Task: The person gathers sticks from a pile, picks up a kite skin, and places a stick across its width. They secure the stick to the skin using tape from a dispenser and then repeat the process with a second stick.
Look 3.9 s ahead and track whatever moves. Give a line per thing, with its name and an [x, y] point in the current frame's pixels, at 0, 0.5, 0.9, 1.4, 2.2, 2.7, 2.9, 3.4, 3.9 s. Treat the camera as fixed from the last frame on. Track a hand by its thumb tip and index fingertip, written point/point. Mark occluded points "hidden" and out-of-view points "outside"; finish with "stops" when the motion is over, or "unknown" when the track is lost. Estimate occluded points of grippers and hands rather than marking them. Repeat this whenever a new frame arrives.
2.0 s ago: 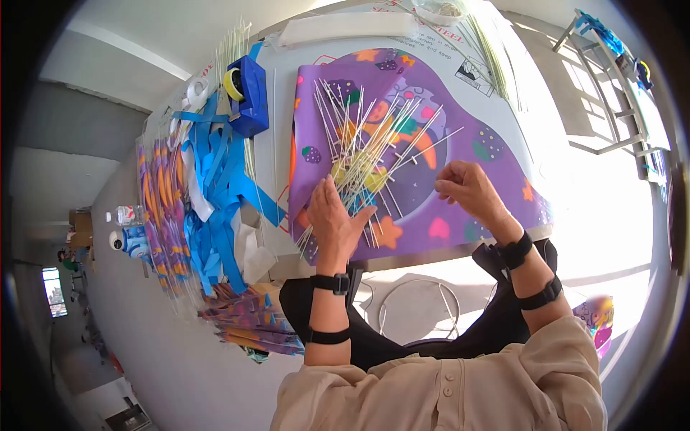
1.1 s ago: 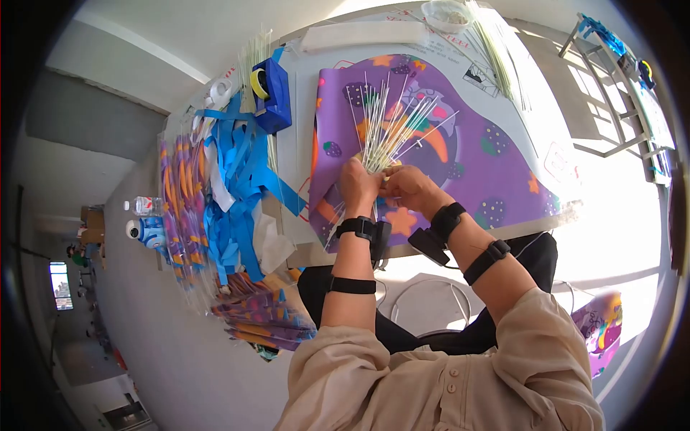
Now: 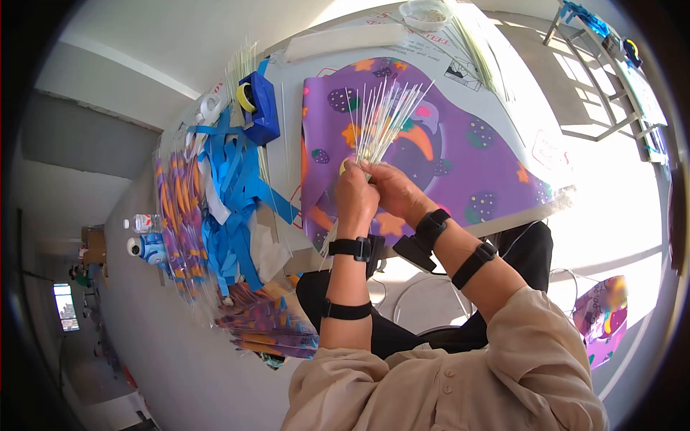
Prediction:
bundle of thin pale sticks: [364, 162] [485, 127] [547, 89] [508, 67] [541, 102] [537, 115] [540, 120] [540, 120] [536, 127]
left hand: [368, 176]/[358, 170] [471, 179]/[460, 134] [408, 203]/[402, 181] [408, 196]/[404, 178] [410, 195]/[406, 178] [409, 197]/[405, 179] [408, 196]/[404, 179] [408, 196]/[404, 178] [415, 215]/[410, 200]
right hand: [362, 161]/[353, 166] [468, 99]/[470, 108] [533, 76]/[531, 79] [492, 54]/[490, 56] [537, 114]/[537, 114] [537, 123]/[544, 110] [539, 131]/[546, 114] [540, 127]/[547, 113] [549, 140]/[552, 142]

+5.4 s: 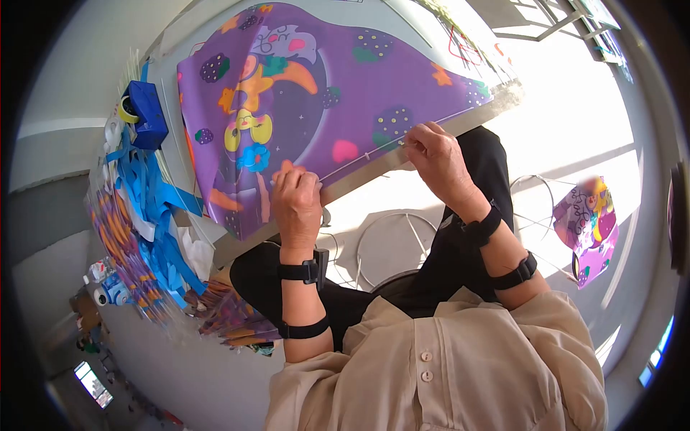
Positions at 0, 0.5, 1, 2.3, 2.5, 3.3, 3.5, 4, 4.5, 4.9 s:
thin stick with connector: [386, 148] [387, 127] [396, 137] [394, 137] [395, 137] [404, 132] [404, 131] [400, 132] stops
left hand: [313, 181]/[314, 179] [327, 159]/[328, 156] [333, 169]/[334, 168] [373, 143]/[373, 142] [377, 142]/[377, 141] stops
right hand: [413, 150]/[413, 146] [403, 126]/[398, 122] [406, 136]/[403, 133] [405, 131]/[407, 131] [407, 131]/[407, 131] [418, 131]/[415, 125] [417, 129]/[414, 123] [413, 131]/[410, 123] stops

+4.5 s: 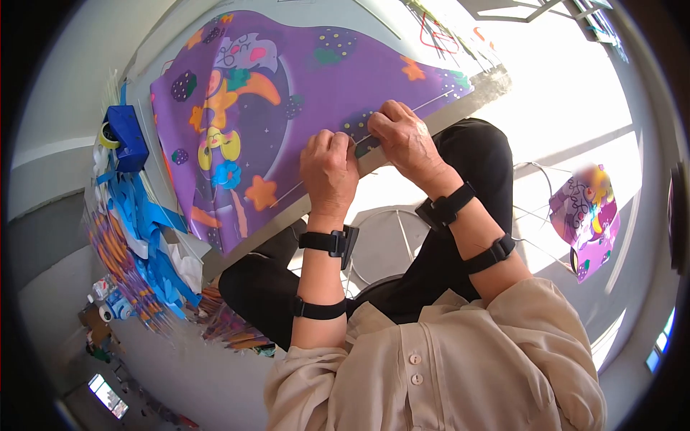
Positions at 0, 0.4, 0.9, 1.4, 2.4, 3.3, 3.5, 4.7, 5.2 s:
left hand: [348, 146]/[348, 146] [344, 148]/[345, 146] [349, 149]/[346, 139] [343, 150]/[344, 140] [323, 166]/[327, 160] unknown

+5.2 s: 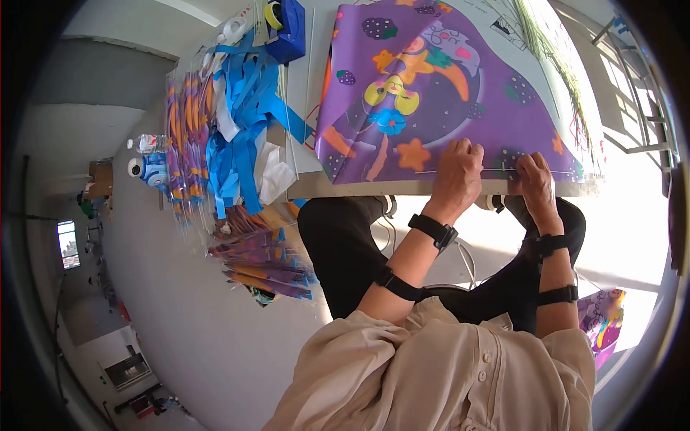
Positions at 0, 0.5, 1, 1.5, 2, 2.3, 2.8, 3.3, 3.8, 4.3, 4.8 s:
left hand: [473, 162]/[474, 159] [303, 121]/[300, 124] [301, 118]/[301, 120] [301, 126]/[298, 126] [302, 131]/[300, 131] stops
right hand: [520, 174]/[524, 169] [521, 162]/[520, 158] [444, 152]/[448, 151] [557, 131]/[559, 135] [549, 68]/[553, 72] [542, 58]/[545, 58] [542, 52]/[544, 58] [548, 66]/[550, 70] [550, 74]/[550, 73] [549, 55]/[546, 55] [546, 54]/[545, 55]

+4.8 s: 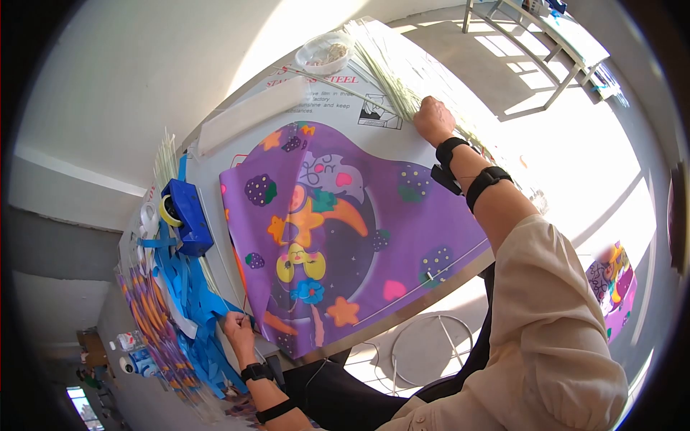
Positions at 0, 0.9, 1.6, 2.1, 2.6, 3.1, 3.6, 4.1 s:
thin plain white stick: hidden [416, 183] [252, 343] [241, 351] [241, 344] [404, 271] [427, 252] [424, 266]
left hand: [246, 317]/[243, 318] [247, 313]/[243, 315] [275, 375]/[279, 374] [255, 391]/[260, 392] [262, 387]/[265, 387] [276, 375]/[279, 374] [289, 367]/[293, 368] [295, 369]/[298, 369]
right hand: [424, 114]/[424, 113] [420, 204]/[422, 209] [288, 377]/[293, 381] [269, 379]/[272, 381] [271, 373]/[274, 375] [496, 260]/[486, 260] [497, 216]/[498, 220] [474, 237]/[471, 236]

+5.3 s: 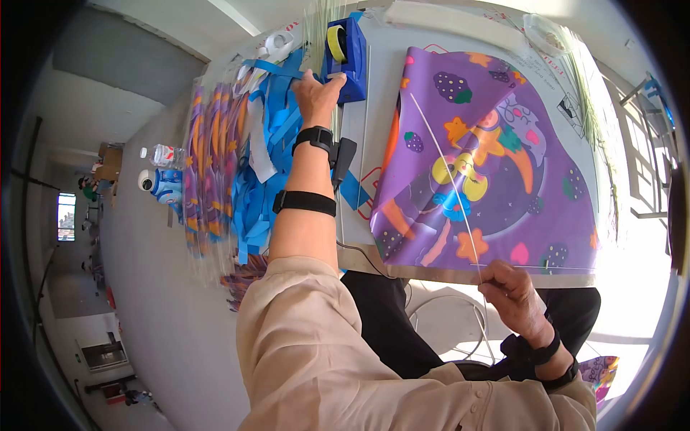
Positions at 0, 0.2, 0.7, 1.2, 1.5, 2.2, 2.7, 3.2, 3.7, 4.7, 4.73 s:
thin plain white stick: [461, 205] [462, 206] [447, 207] [454, 217] [455, 218] [451, 226] [412, 242] [382, 263] [372, 265] stops
blue tape dispenser: [346, 60] [346, 59] [346, 70] [346, 76] [346, 76] [347, 99] [346, 104] [347, 114] stops
strip of clear tape: hidden hidden hidden hidden hidden hidden hidden [336, 189] [350, 267] stops
left hand: [334, 73]/[314, 76] [356, 78]/[337, 81] [352, 94]/[336, 97] [365, 160]/[355, 160] [361, 126]/[354, 129] [357, 130]/[332, 129] [332, 117]/[329, 118] [336, 222]/[335, 228] [357, 327]/[359, 327] [354, 357]/[357, 362] [352, 359]/[355, 363]
right hand: [484, 290]/[479, 286] [478, 288]/[474, 283] [470, 286]/[468, 282] [469, 296]/[464, 290] [469, 299]/[465, 294] [464, 303]/[460, 299] [430, 308]/[427, 307] [389, 293]/[389, 296] [374, 283]/[371, 283] [370, 295]/[370, 298] [371, 289]/[370, 293]

